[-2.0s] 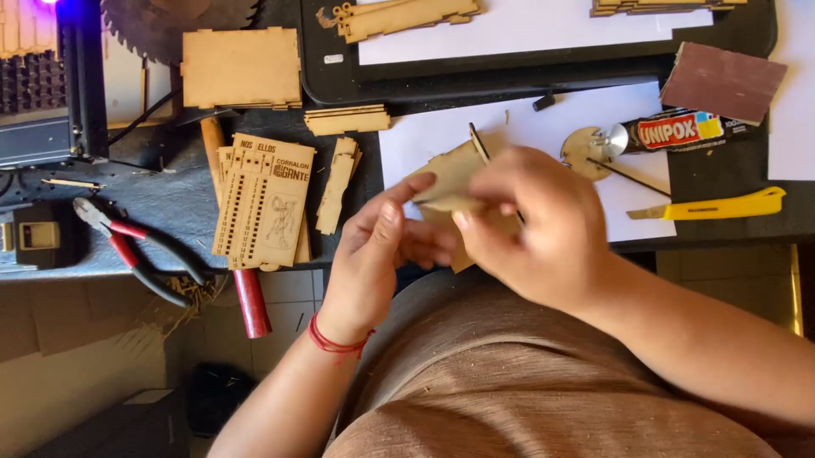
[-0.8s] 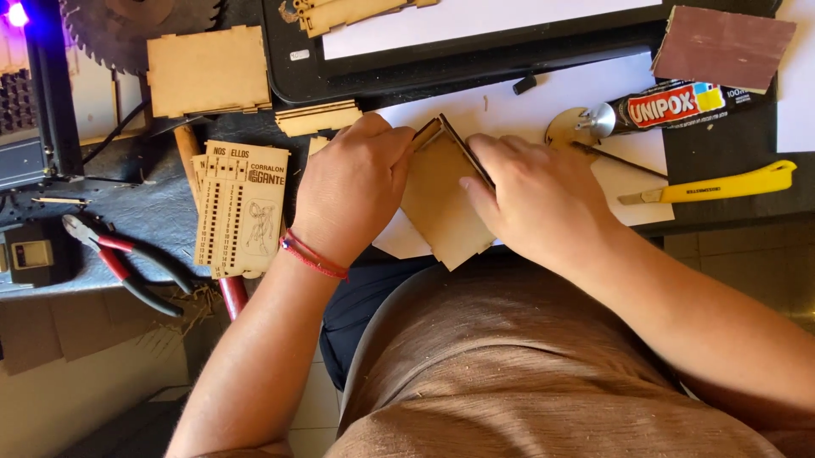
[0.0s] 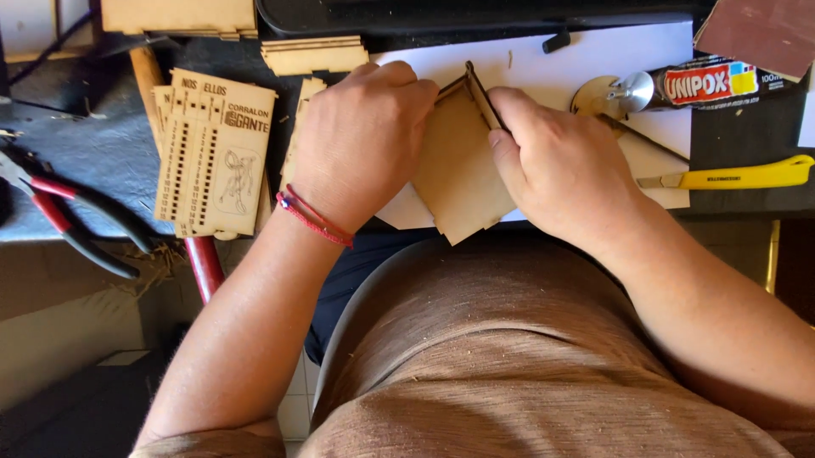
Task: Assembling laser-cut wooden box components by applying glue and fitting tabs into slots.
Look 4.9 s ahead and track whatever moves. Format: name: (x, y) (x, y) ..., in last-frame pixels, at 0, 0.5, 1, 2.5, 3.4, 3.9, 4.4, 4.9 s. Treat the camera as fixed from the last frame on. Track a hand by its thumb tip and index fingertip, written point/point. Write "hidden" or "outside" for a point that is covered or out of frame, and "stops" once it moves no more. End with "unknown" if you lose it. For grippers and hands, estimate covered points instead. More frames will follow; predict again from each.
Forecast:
short wooden side strip with tabs: (443, 95) (443, 91) (442, 89) (426, 72) (440, 79) (451, 83) (454, 88) (451, 95)
left hand: (413, 107)/(405, 122) (411, 103)/(411, 118) (392, 118)/(401, 125) (373, 79)/(379, 84) (372, 89)/(386, 90) (408, 90)/(411, 99) (406, 104)/(416, 112) (412, 118)/(425, 111)
right hand: (498, 132)/(502, 107) (499, 130)/(500, 107) (499, 131)/(498, 107) (496, 133)/(494, 105) (498, 132)/(498, 116) (502, 137)/(509, 133) (501, 141)/(500, 130) (493, 146)/(488, 107)

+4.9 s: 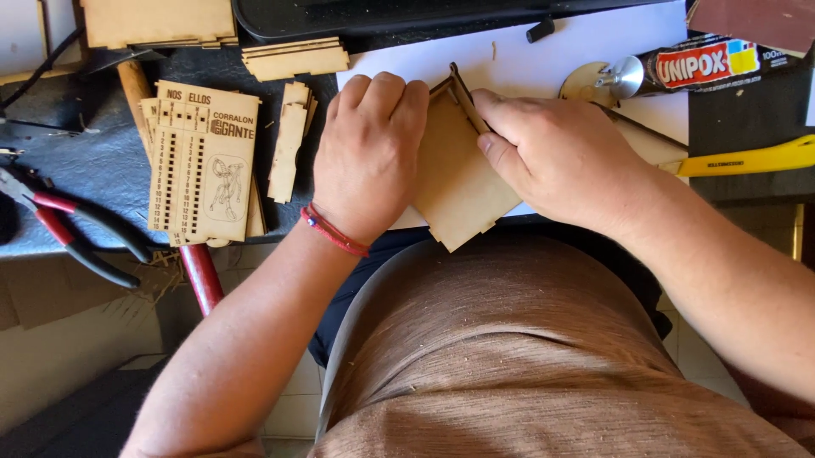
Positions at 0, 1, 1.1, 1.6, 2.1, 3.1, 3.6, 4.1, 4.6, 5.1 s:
rectangular wooden base panel: (455, 174) (455, 174) (455, 174) (455, 174) (462, 175) (427, 147) (412, 141) (422, 131) (442, 152) (461, 171)
long wooden side strip with ring and slot: (474, 113) (476, 116) (475, 114) (475, 118) (494, 115) (519, 162) (499, 144) (484, 122) (491, 91) (501, 82)
short wooden side strip with tabs: (437, 90) (409, 118) (412, 117) (420, 107) (418, 113) (468, 170) (451, 155) (451, 132) (441, 167) (471, 172)
left hand: (398, 116)/(411, 109) (398, 154)/(391, 117) (401, 149)/(397, 117) (379, 133)/(410, 109) (430, 125)/(436, 77) (479, 192)/(443, 134) (464, 169)/(425, 124) (398, 161)/(414, 144) (449, 183)/(413, 71) (463, 237)/(452, 130)
right hand: (484, 141)/(478, 100) (493, 139)/(481, 113) (491, 135)/(481, 105) (489, 143)/(470, 81) (502, 127)/(469, 70) (459, 166)/(441, 121) (425, 149)/(442, 128) (422, 144)/(458, 103) (461, 166)/(468, 167) (479, 162)/(476, 164)

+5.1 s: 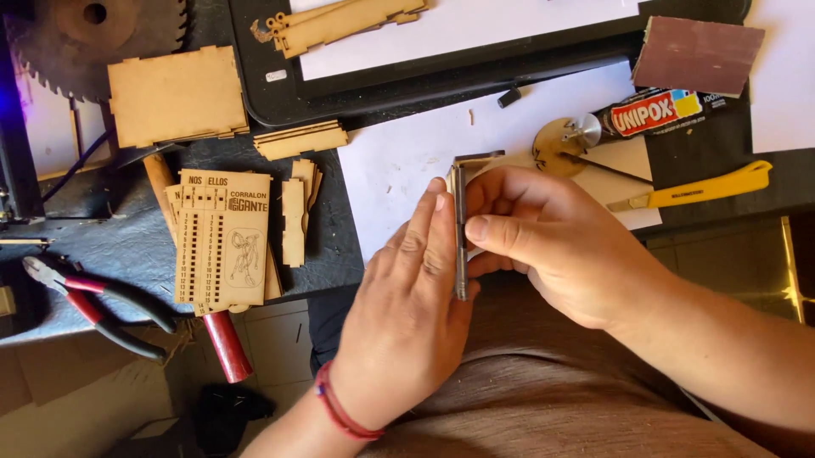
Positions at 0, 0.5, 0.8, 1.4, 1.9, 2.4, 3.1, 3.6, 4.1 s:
rectangular wooden base panel: (453, 229) (460, 227) (459, 226) (455, 225) (454, 229) (458, 229) (490, 266) (490, 304) (486, 319)
long wooden side strip with ring and slot: (479, 158) (485, 153) (489, 156) (471, 152) (467, 153) (474, 154) (494, 174) (446, 255) (477, 306)
short wooden side strip with tabs: (462, 232) (489, 229) (489, 231) (479, 225) (478, 225) (486, 223) (538, 247) (497, 257) (517, 289)
left hand: (462, 285)/(443, 202) (472, 287)/(457, 200) (513, 371)/(440, 159) (518, 312)/(473, 140) (524, 297)/(468, 146) (526, 281)/(476, 144) (517, 381)/(441, 126) (458, 297)/(448, 214) (465, 339)/(450, 253)
right hand: (468, 225)/(466, 224) (479, 216)/(460, 230) (478, 221)/(518, 256) (474, 208)/(513, 237) (468, 192)/(516, 235) (476, 184)/(524, 223) (523, 206)/(486, 222) (520, 267)/(480, 237) (532, 314)/(486, 251)

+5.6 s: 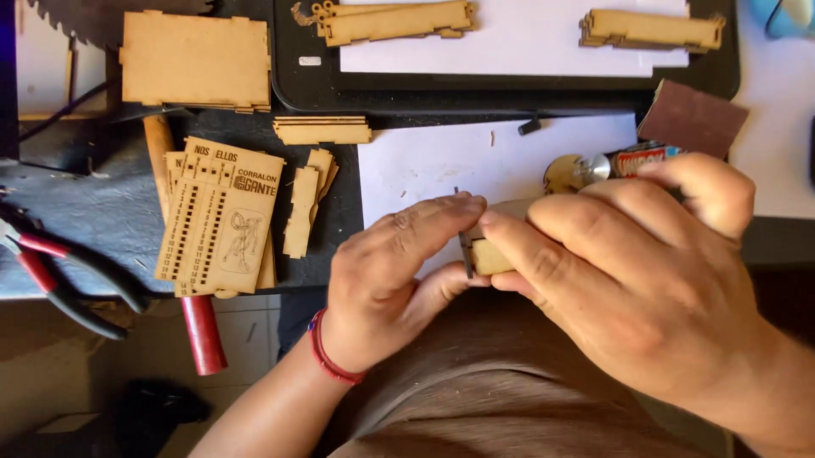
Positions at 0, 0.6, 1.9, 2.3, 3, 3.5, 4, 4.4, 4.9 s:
rectangular wooden base panel: (516, 214) (530, 204) hidden hidden hidden hidden hidden hidden hidden
long wooden side strip with ring and slot: (465, 242) (468, 241) (482, 247) (485, 272) (515, 264) (523, 276) (531, 307) (515, 303) (480, 246)
short wooden side strip with tabs: (503, 253) (511, 253) (521, 246) (518, 270) (543, 263) (558, 270) (562, 303) (550, 294) (524, 242)
left hand: (475, 279)/(474, 212) (478, 271)/(468, 218) (486, 270)/(488, 208) (483, 300)/(487, 231) (514, 294)/(518, 223) (524, 307)/(527, 234) (534, 337)/(538, 258) (513, 325)/(521, 251) (483, 268)/(485, 203)
right hand: (482, 261)/(494, 212) (501, 263)/(510, 207) (520, 266)/(506, 203) (507, 281)/(487, 229) (538, 249)/(539, 226) (550, 273)/(548, 227) (559, 317)/(531, 269) (550, 313)/(533, 254) (502, 241)/(511, 212)

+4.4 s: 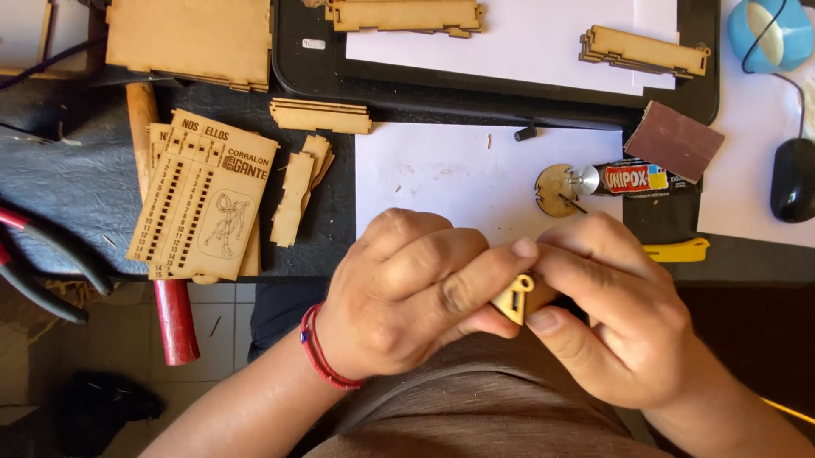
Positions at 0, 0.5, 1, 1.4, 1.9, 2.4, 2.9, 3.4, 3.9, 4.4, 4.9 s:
rectangular wooden base panel: hidden hidden (474, 240) (477, 232) (462, 222) (465, 219) (456, 217) (471, 193) stops
long wooden side strip with ring and slot: (509, 302) (475, 244) (455, 270) (433, 252) (402, 244) (402, 237) (401, 226) (406, 207) (400, 210) (394, 240) (379, 251)
short wooden side strip with tabs: (541, 295) (517, 243) (506, 294) (497, 309) (465, 317) (475, 315) (454, 317) (449, 282) (476, 289) (537, 324) (525, 380)
left hand: (506, 323)/(520, 250) (476, 267)/(483, 201) (452, 285)/(463, 237) (442, 284)/(456, 273) (399, 240)/(395, 277) (401, 235)/(395, 273) (395, 227)/(380, 260) (406, 212)/(391, 261) (409, 215)/(378, 252) (402, 255)/(398, 282) (401, 287)/(385, 308)
right hand: (541, 313)/(525, 256) (494, 241)/(507, 212) (516, 247)/(503, 258) (501, 264)/(499, 276) (477, 283)/(465, 290) (485, 272)/(469, 290) (449, 281)/(455, 288) (449, 261)/(448, 260) (494, 277)/(490, 277) (534, 329)/(557, 347) (532, 416)/(520, 408)

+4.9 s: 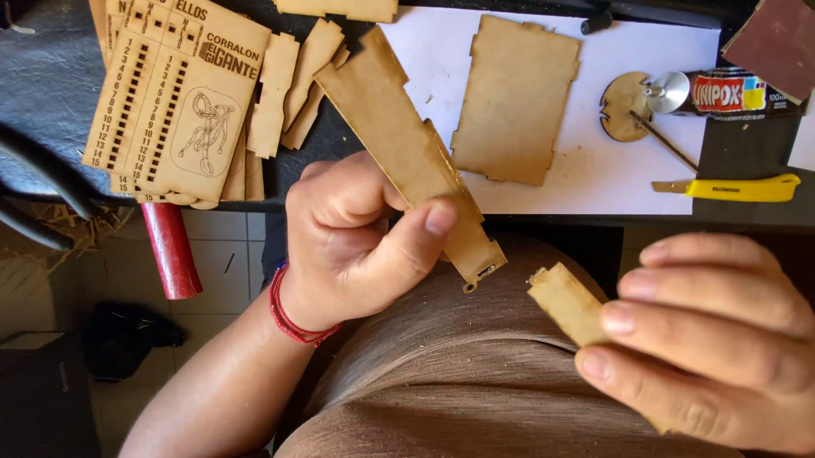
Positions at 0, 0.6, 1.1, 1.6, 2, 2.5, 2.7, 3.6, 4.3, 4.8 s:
long wooden side strip with ring and slot: (414, 159) (436, 175) (464, 163) (500, 171) (509, 168) (486, 152) (485, 159) (500, 165) (513, 155) (511, 148)
short wooden side strip with tabs: (588, 328) (537, 312) (541, 306) (582, 255) (541, 257) (536, 293) (530, 295) (574, 349) (661, 321) (687, 281)
left hand: (444, 207)/(419, 235) (468, 226)/(439, 246) (477, 204)/(436, 236) (501, 197)/(448, 228) (504, 194)/(450, 224) (489, 154)/(454, 199) (490, 155)/(462, 199) (502, 154)/(484, 210) (519, 178)/(461, 231) (519, 188)/(462, 227)
right hand: (593, 369)/(582, 361) (547, 352)/(530, 352) (548, 350)/(544, 334) (578, 270)/(581, 235) (526, 268)/(533, 242) (515, 294)/(545, 272) (508, 283)/(537, 283) (583, 397)/(624, 404) (638, 322)/(644, 311) (656, 257)/(601, 246)

